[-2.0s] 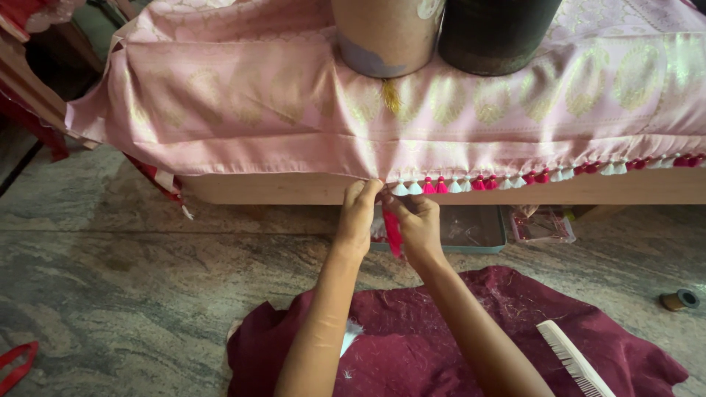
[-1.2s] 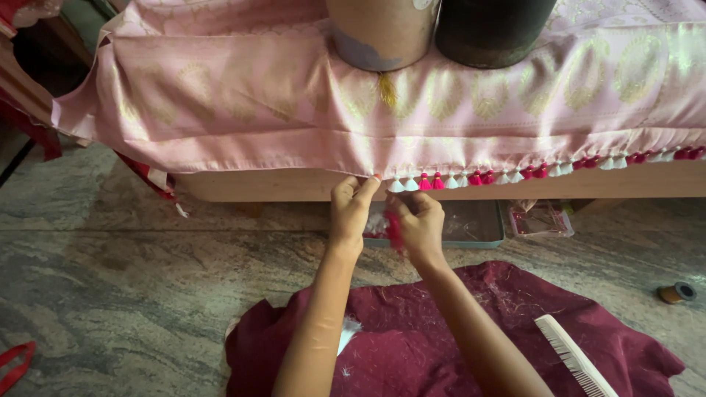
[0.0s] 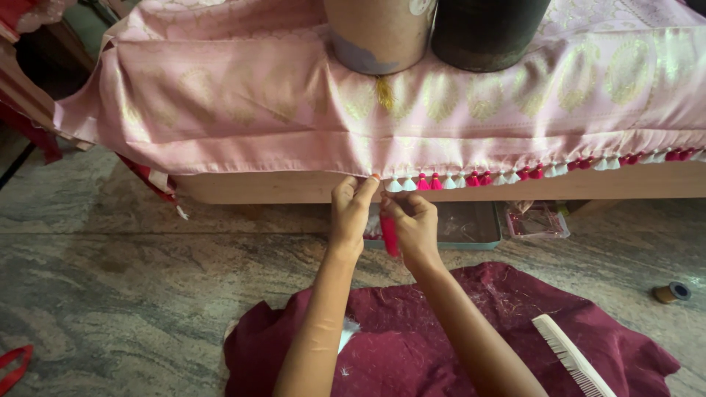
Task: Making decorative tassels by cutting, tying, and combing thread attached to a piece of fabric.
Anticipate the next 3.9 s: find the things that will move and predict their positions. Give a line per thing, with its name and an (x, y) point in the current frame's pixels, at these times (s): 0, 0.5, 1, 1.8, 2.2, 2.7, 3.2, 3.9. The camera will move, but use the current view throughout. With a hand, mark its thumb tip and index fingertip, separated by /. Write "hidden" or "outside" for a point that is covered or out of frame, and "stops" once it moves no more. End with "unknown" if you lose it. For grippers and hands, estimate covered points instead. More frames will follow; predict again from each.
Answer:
bright pink thread bundle: (388, 233) (389, 228) (375, 226) (385, 222) (386, 219) (389, 205) (387, 208) (404, 118)
left hand: (374, 175)/(380, 177) (373, 176)/(379, 178) (374, 177)/(378, 177) (375, 164)/(384, 181) (387, 179)/(396, 169) (382, 177)/(396, 177) (381, 174)/(399, 169) (387, 177)/(401, 173)
right hand: (385, 200)/(384, 196) (385, 198)/(384, 195) (384, 187)/(395, 164) (381, 187)/(377, 183) (398, 164)/(396, 162) (397, 147)/(397, 147) (401, 131)/(400, 129) (438, 8)/(444, 15)

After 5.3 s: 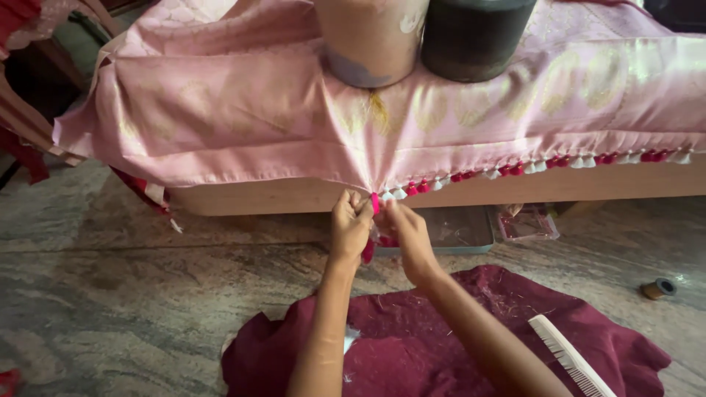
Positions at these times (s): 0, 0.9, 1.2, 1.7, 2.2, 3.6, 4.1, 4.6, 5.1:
bright pink thread bundle: (372, 221) (373, 213) (384, 214) (376, 221) (378, 202) (384, 204) (381, 215) (380, 211) (374, 212)
cream plastic comb: (571, 357) (571, 357) (591, 364) (494, 254) (443, 217) (439, 387) (439, 387) (448, 306) (457, 223)
left hand: (374, 200)/(360, 205) (377, 182)/(386, 186) (374, 182)/(384, 184) (373, 180)/(384, 187) (374, 178)/(385, 183) (382, 205)/(386, 195) (380, 184)/(386, 190) stops
right hand: (386, 208)/(376, 219) (389, 212)/(388, 205) (548, 330)/(547, 315) (476, 250)/(463, 235) (424, 222)/(415, 216) (385, 183)/(382, 196) (382, 209)/(376, 210) (446, 388)/(428, 382) (427, 201)/(420, 212)

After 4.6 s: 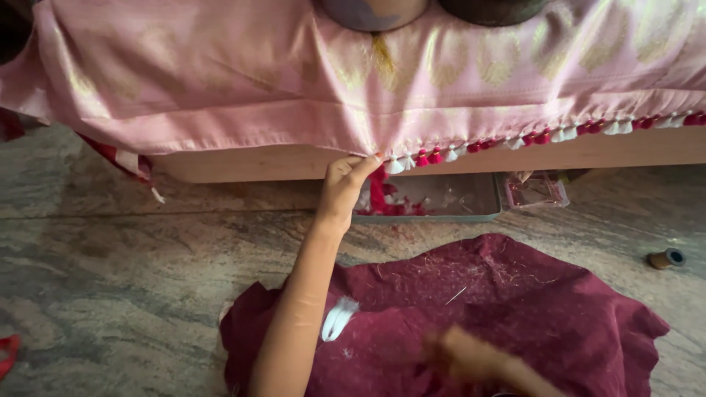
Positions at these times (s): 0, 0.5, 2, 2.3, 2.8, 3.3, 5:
bright pink thread bundle: (377, 189) (371, 190) (383, 167) (380, 200) (383, 171) (375, 192) (365, 176)
cream plastic comb: (449, 297) (463, 205) (449, 370) stops
left hand: (376, 159)/(386, 165) (379, 159)/(385, 165) (369, 166)/(380, 167) (383, 159)/(391, 168) (384, 158)/(385, 166) (377, 156)/(377, 157) (365, 156)/(364, 155)
right hand: (442, 364)/(424, 358) (428, 178)/(420, 189) (381, 172)/(370, 178) (385, 171)/(373, 177) (411, 103)/(413, 94) (408, 99)/(406, 98) outside

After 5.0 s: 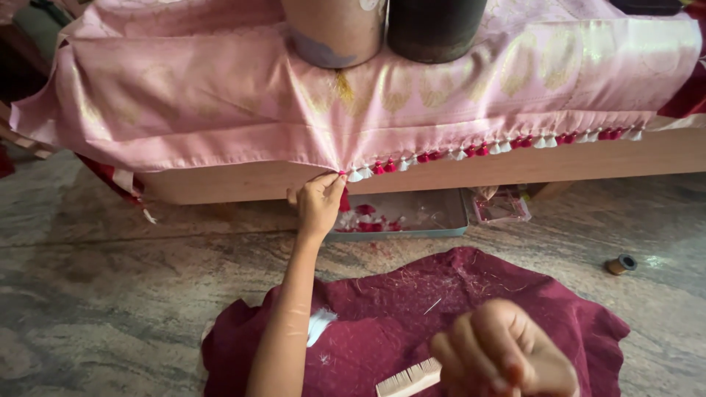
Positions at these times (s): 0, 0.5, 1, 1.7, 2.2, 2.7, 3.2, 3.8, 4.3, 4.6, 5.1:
left hand: (343, 177)/(343, 177) (348, 177)/(349, 177) (349, 176)/(349, 176) (348, 179)/(359, 180) (354, 182)/(357, 182) (350, 185)/(345, 182) (349, 189)/(351, 186) (344, 185)/(341, 181) (345, 186)/(346, 182) stops
right hand: (521, 380)/(515, 380) (631, 316)/(628, 325) (515, 361)/(515, 374) (359, 171)/(358, 171) (374, 158)/(365, 158) (329, 167)/(337, 164) (357, 192)/(352, 184) (328, 165)/(332, 167) (353, 191)/(349, 183) (366, 188)/(353, 178) (350, 174)/(346, 173)

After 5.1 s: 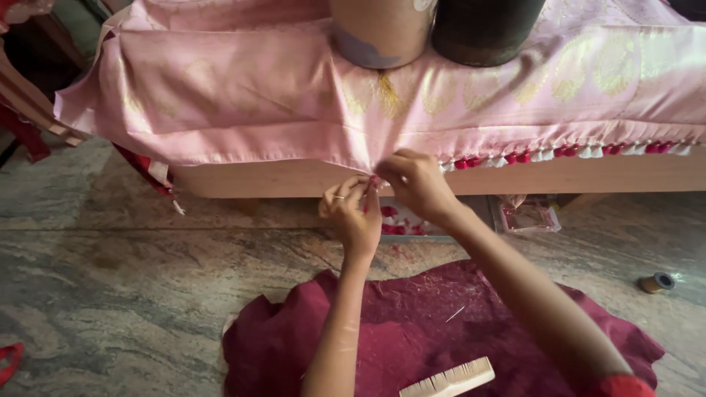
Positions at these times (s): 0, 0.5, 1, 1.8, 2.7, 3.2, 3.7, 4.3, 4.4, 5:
bright pink thread bundle: (372, 193) (373, 191) (372, 208) (382, 211) (378, 209) (383, 203) (385, 204) (380, 203) stops
left hand: (376, 186)/(373, 184) (372, 181)/(378, 182) (367, 183)/(375, 179) (375, 183)/(373, 190) (380, 185)/(376, 188) (378, 181)/(379, 173) (378, 180)/(378, 176) (373, 169)/(372, 171) (372, 165)/(367, 169) (368, 158)/(363, 162)
right hand: (381, 173)/(376, 172) (392, 184)/(388, 179) (380, 187)/(376, 179) (388, 177)/(399, 169) (388, 181)/(383, 183) (394, 177)/(390, 177) (392, 182)/(394, 175) (395, 182)/(393, 182) stops

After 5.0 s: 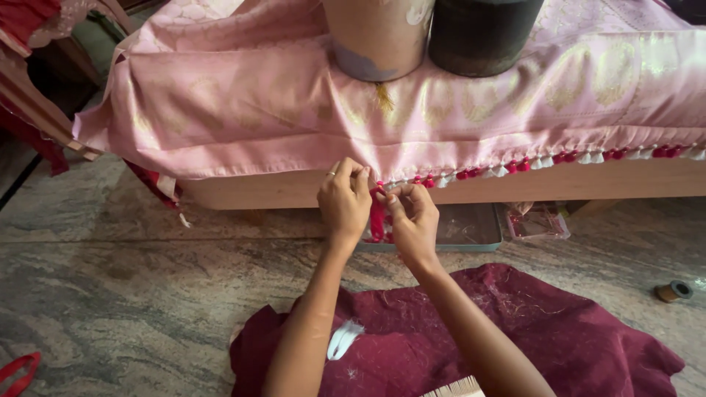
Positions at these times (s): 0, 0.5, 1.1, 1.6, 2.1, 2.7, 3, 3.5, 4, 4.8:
bright pink thread bundle: (377, 215) (384, 213) (388, 215) (385, 217) (386, 208) (384, 213) (380, 219) (375, 194) (374, 200) (370, 199)
left hand: (365, 168)/(360, 172) (384, 188)/(383, 183) (380, 183)/(375, 181) (380, 181)/(379, 183) (368, 176)/(368, 181) (379, 166)/(376, 192) (377, 172)/(378, 193) (374, 196)/(358, 186) (371, 190)/(348, 177) (372, 193)/(356, 185)
right hand: (391, 195)/(392, 194) (397, 186)/(397, 186) (396, 184)/(397, 179) (397, 192)/(395, 188) (405, 189)/(401, 191) (395, 180)/(395, 179) (395, 186)/(397, 183) outside/(475, 391) unknown

